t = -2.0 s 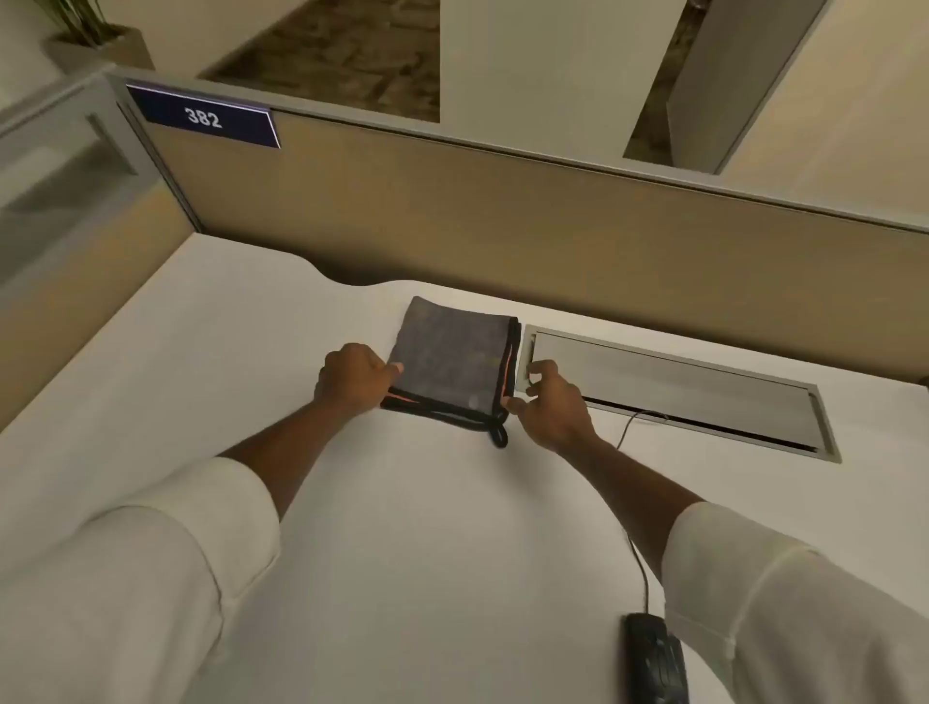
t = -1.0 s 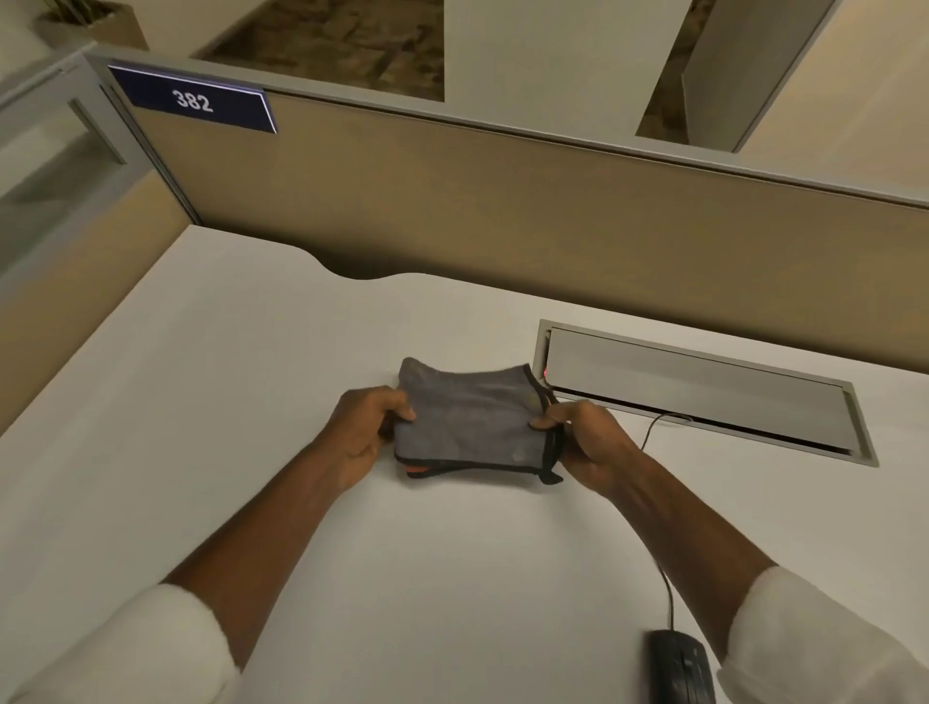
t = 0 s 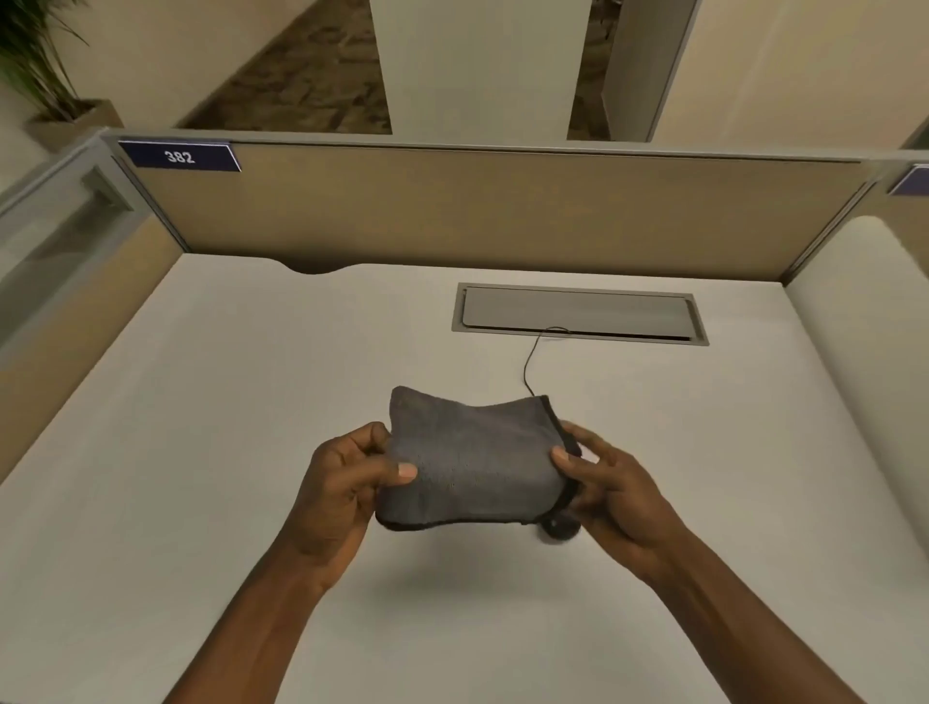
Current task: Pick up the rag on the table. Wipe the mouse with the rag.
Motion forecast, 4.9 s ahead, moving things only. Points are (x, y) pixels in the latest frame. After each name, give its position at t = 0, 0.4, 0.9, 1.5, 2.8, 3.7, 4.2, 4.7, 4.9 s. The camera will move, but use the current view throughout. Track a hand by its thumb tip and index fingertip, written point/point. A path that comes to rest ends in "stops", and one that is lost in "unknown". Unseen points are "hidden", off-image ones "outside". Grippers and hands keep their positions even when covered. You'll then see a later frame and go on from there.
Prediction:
grey rag with black and orange trim: (476, 462) (589, 512) (616, 568) (563, 586) (639, 497) (629, 496) (637, 532) (625, 506) (630, 550)
left hand: (410, 471)/(395, 471) (512, 529)/(492, 534) (524, 545)/(509, 543) (537, 523)/(533, 514) (580, 539)/(552, 447) (579, 540)/(556, 458) (577, 539)/(551, 453) stops
right hand: (552, 456)/(548, 422) (664, 521)/(656, 459) (666, 567)/(677, 533) (539, 574)/(545, 524) (610, 514)/(592, 469) (592, 514)/(584, 469) (612, 548)/(597, 496) (604, 491)/(593, 478) (620, 558)/(612, 522)

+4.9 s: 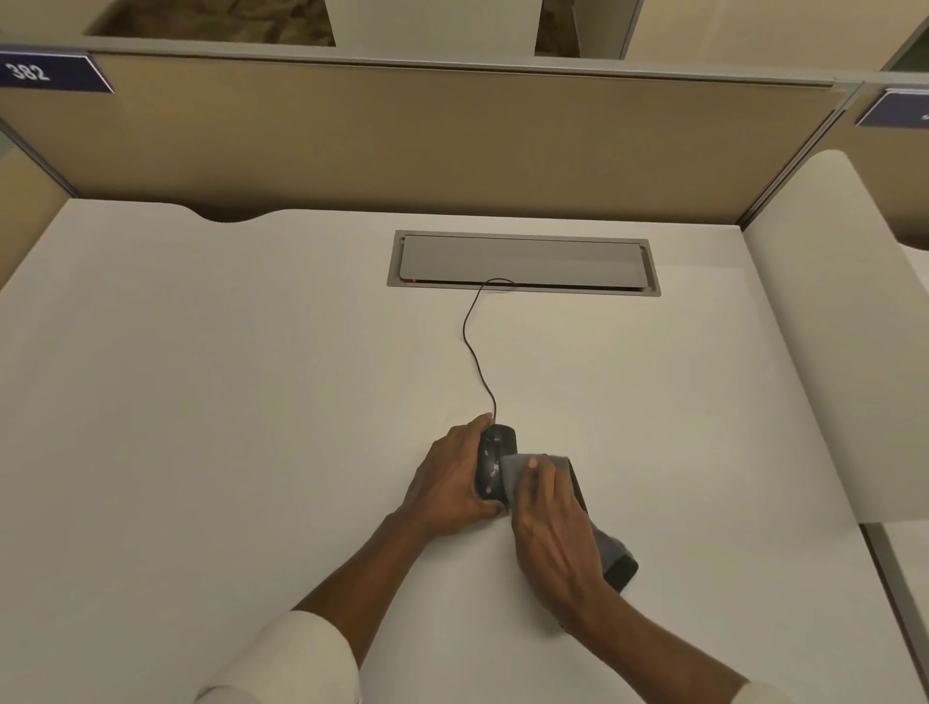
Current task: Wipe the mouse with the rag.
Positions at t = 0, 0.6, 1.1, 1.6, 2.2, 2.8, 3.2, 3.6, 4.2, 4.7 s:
grey rag with black and orange trim: (563, 515) (553, 483) (552, 513) (539, 502) (539, 498) (563, 560) (541, 503) (542, 524) (539, 491) (554, 545)
right hand: (553, 523)/(548, 486) (512, 457)/(516, 438) (538, 522)/(520, 467) (525, 489)/(516, 445) (528, 494)/(525, 452) (550, 582)/(528, 518) (526, 493)/(522, 453) (532, 492)/(529, 464) (530, 451)/(528, 439) (534, 558)/(517, 493)

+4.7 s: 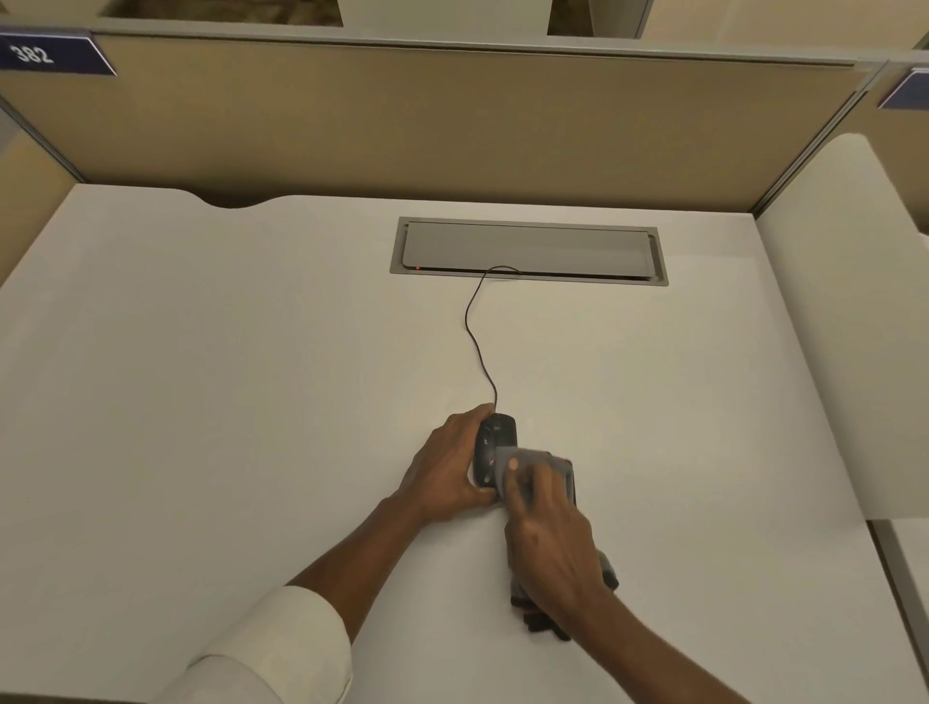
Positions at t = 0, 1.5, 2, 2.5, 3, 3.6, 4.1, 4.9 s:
grey rag with black and orange trim: (552, 534) (536, 486) (541, 567) (549, 546) (538, 472) (540, 585) (544, 570) (437, 512)
left hand: (513, 495)/(489, 407) (509, 500)/(487, 408) (508, 499)/(487, 407) (517, 496)/(489, 406) (507, 498)/(490, 410) (511, 504)/(488, 406) (505, 500)/(496, 421) (462, 478)/(439, 418)
right hand: (532, 547)/(515, 482) (529, 453)/(521, 417) (534, 571)/(525, 504) (533, 560)/(520, 489) (520, 436)/(516, 404) (538, 522)/(535, 486) (555, 519)/(563, 490) (504, 479)/(495, 453)

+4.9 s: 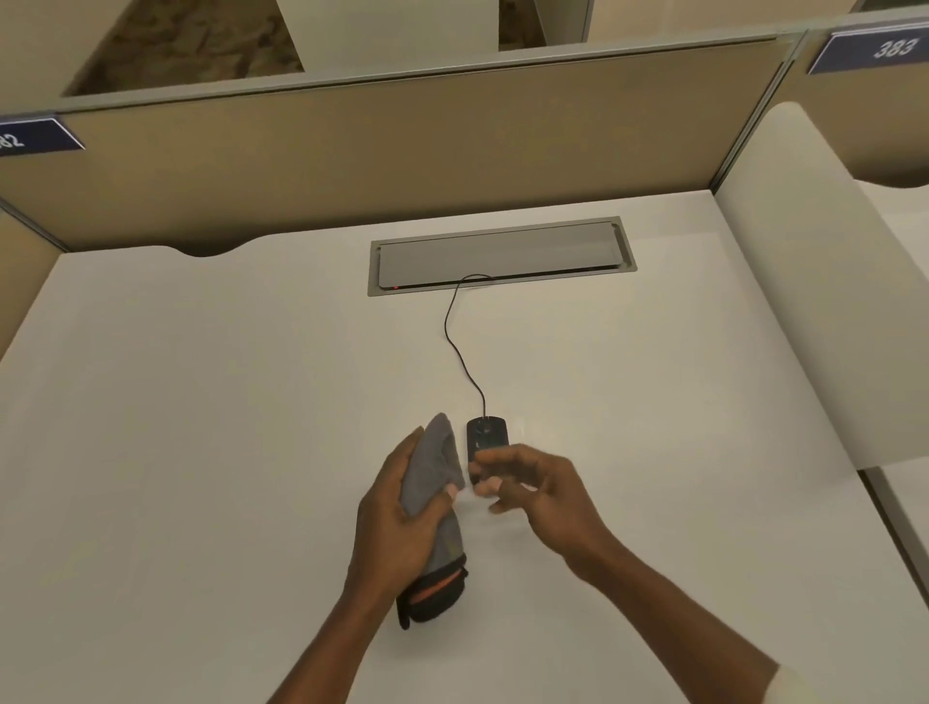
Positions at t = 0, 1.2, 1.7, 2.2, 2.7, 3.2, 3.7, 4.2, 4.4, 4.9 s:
grey rag with black and orange trim: (433, 520) (458, 491) (453, 502) (457, 467) (462, 528) (463, 498) (465, 561) (465, 541) (471, 562) (469, 557)
left hand: (452, 484)/(423, 429) (499, 465)/(464, 413) (496, 485)/(465, 427) (498, 438)/(474, 388) (518, 511)/(481, 447) (508, 469)/(460, 415) (529, 564)/(484, 484) (520, 515)/(460, 456) (536, 557)/(482, 480) (525, 528)/(455, 475)
right hand: (493, 479)/(482, 456) (496, 486)/(495, 418) stops

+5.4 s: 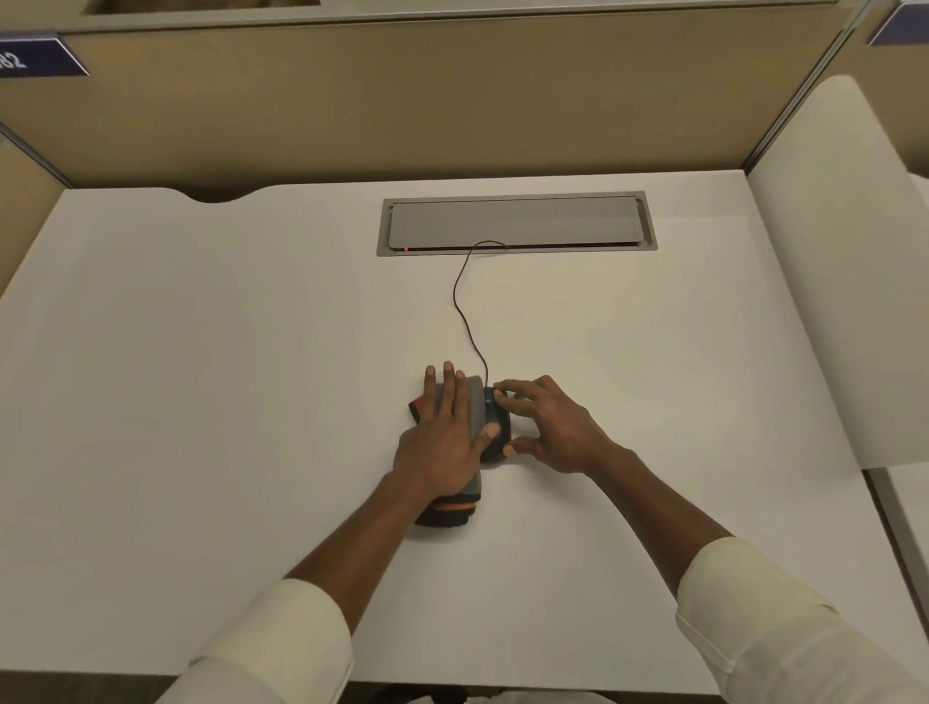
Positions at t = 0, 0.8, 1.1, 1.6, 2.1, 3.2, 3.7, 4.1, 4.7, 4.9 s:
grey rag with black and orange trim: (451, 453) (473, 521) (467, 488) (450, 435) (463, 503) (465, 489) (472, 465) (465, 445) (457, 483) (460, 491)
left hand: (493, 424)/(460, 372) (525, 491)/(458, 441) (523, 465)/(467, 405) (500, 414)/(475, 361) (512, 470)/(452, 424) (519, 469)/(479, 410) (512, 434)/(483, 382) (501, 402)/(473, 366) (486, 431)/(444, 399) (477, 431)/(436, 407)
right hand: (504, 447)/(494, 394) (506, 444)/(497, 392) (506, 445)/(497, 391) (504, 447)/(493, 394) (506, 445)/(496, 391) (510, 444)/(496, 392) (505, 438)/(500, 388) (502, 448)/(519, 357) (505, 452)/(510, 365) (504, 454)/(507, 365)

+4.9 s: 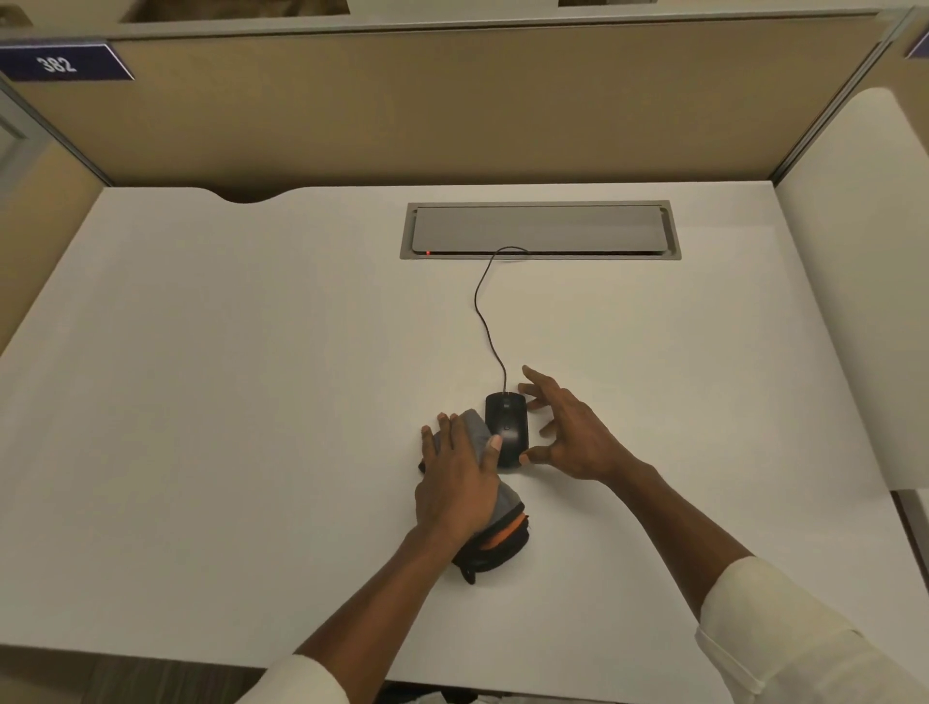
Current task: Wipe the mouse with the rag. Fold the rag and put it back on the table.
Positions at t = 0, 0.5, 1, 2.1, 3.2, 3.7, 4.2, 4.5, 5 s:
grey rag with black and orange trim: (476, 494) (541, 537) (586, 497) (559, 456) (553, 450) (549, 526) (570, 543) (589, 507) (591, 499)
left hand: (495, 435)/(454, 410) (512, 476)/(495, 436) (524, 460)/(489, 429) (520, 473)/(478, 358) (530, 472)/(488, 362) (526, 469)/(495, 365) (529, 473)/(494, 360) (515, 421)/(510, 419) (564, 443)/(538, 430)
right hand: (520, 459)/(527, 370) (514, 474)/(514, 460) (578, 474)/(569, 430) (539, 461)/(524, 414) (531, 434)/(524, 394) (530, 515)/(533, 449) (566, 517)/(546, 472) (601, 490)/(578, 441) (624, 421)/(576, 420)

